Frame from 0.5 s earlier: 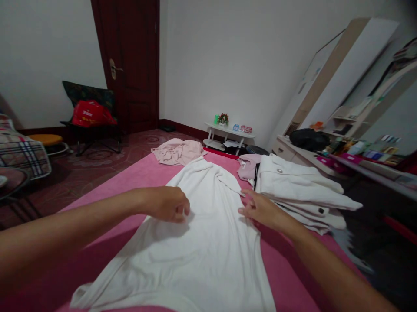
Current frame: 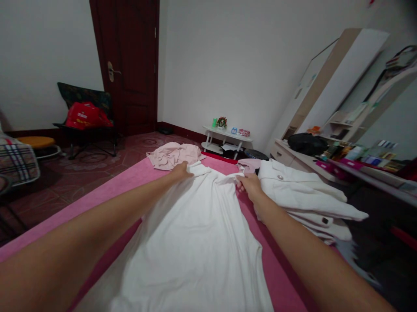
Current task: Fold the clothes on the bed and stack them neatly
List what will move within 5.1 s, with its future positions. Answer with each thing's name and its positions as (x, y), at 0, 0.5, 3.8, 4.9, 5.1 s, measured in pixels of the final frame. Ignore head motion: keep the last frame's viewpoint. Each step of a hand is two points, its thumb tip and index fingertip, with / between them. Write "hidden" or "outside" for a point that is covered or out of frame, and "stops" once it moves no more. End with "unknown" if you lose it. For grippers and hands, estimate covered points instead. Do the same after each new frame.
white tank top: (195, 243) (205, 229) (203, 242) (207, 220) (205, 222)
left hand: (192, 175)/(187, 163) (188, 156)/(191, 153) (138, 239)/(129, 246) (180, 177)/(182, 173) (175, 187)/(179, 176)
right hand: (237, 178)/(238, 180) (241, 171)/(247, 164) (265, 260)/(276, 280) (245, 196)/(242, 189) (246, 207)/(244, 197)

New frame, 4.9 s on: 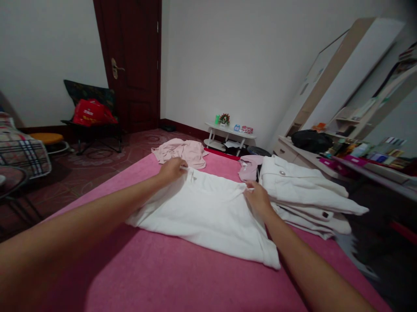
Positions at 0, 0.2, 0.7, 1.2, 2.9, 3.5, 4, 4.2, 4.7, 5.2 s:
white tank top: (210, 212) (209, 214) (208, 210) (216, 214) (222, 207) (217, 206) (228, 224) (235, 221) (234, 219) (221, 215)
left hand: (184, 172)/(186, 168) (180, 181)/(183, 171) (184, 243)/(188, 239) (183, 236)/(180, 238) (179, 227)/(187, 225) (226, 250)/(236, 247) (225, 207)/(225, 204) (229, 226)/(224, 202) (214, 248)/(229, 241) (226, 209)/(226, 204)
right hand: (246, 191)/(244, 184) (247, 201)/(246, 192) (275, 263)/(286, 272) unknown

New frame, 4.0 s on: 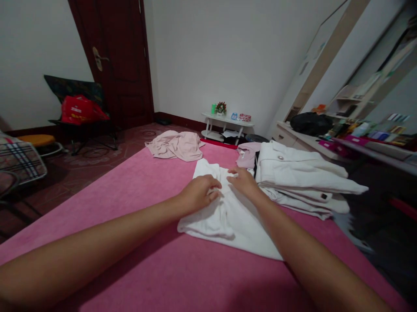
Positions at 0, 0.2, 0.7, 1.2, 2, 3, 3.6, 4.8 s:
white tank top: (225, 212) (232, 209) (231, 207) (217, 204) (214, 198) (209, 205) (212, 190) (213, 190)
left hand: (221, 196)/(221, 193) (226, 215)/(221, 191) (210, 237)/(225, 229) (221, 198)/(222, 193) (219, 221)/(224, 215) (186, 207)/(201, 208) (198, 179)/(195, 172) (211, 190)/(208, 176)
right hand: (229, 179)/(227, 174) (256, 193)/(258, 194) (262, 223)/(275, 227) (220, 209)/(214, 186) (221, 171)/(226, 166) (240, 216)/(223, 207) (233, 186)/(234, 184) (224, 181)/(233, 173)

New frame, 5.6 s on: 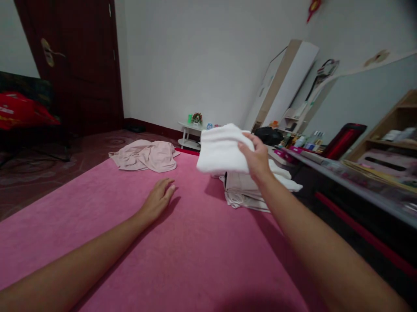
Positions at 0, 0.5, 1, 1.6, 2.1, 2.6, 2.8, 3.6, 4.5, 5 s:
white tank top: (223, 150) (266, 167) (256, 170) stops
light pink T-shirt: (146, 156) (146, 156) (146, 156) (146, 156) (143, 154) (161, 203) (171, 221) (174, 220) (136, 219) (123, 219)
left hand: (175, 186)/(175, 181) (181, 199)/(182, 191) (180, 200)/(181, 194) (169, 179)/(168, 175) (172, 159)/(179, 157) outside (181, 205)/(181, 182) (171, 182)/(172, 168) unknown
right hand: (239, 143)/(242, 134) (265, 161)/(268, 158) (241, 159)/(245, 156) (195, 195)/(194, 188) (197, 194)/(196, 186) (207, 184)/(208, 179) (199, 190)/(202, 178) (202, 181)/(202, 172) (208, 171)/(207, 165) (179, 201)/(175, 192)

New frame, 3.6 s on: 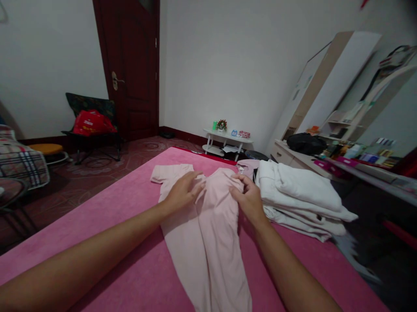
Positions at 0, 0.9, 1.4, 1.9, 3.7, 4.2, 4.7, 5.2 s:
light pink T-shirt: (205, 224) (170, 217) (158, 215) (166, 202) (192, 188) (199, 188) (197, 190) (180, 251)
right hand: (232, 189)/(232, 179) (241, 179)/(239, 174) (210, 205)/(206, 197) (193, 221)/(189, 219) unknown

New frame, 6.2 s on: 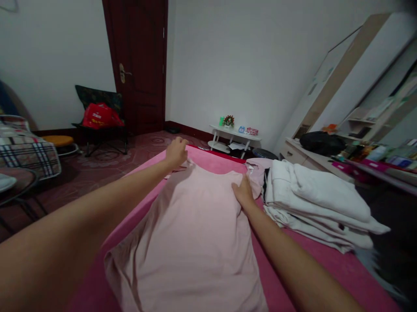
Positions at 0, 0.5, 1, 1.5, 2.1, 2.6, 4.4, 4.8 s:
light pink T-shirt: (197, 234) (199, 241) (199, 241) (199, 241) (201, 240) (198, 241) (207, 186) (206, 192)
left hand: (189, 151)/(190, 145) (211, 197)/(210, 183) (186, 174)/(184, 168) (213, 196)/(214, 185) (222, 217)/(230, 204) (213, 205)/(217, 190) (184, 171)/(180, 168) (176, 173)/(174, 164)
right hand: (234, 182)/(241, 171) (224, 188)/(225, 179) unknown

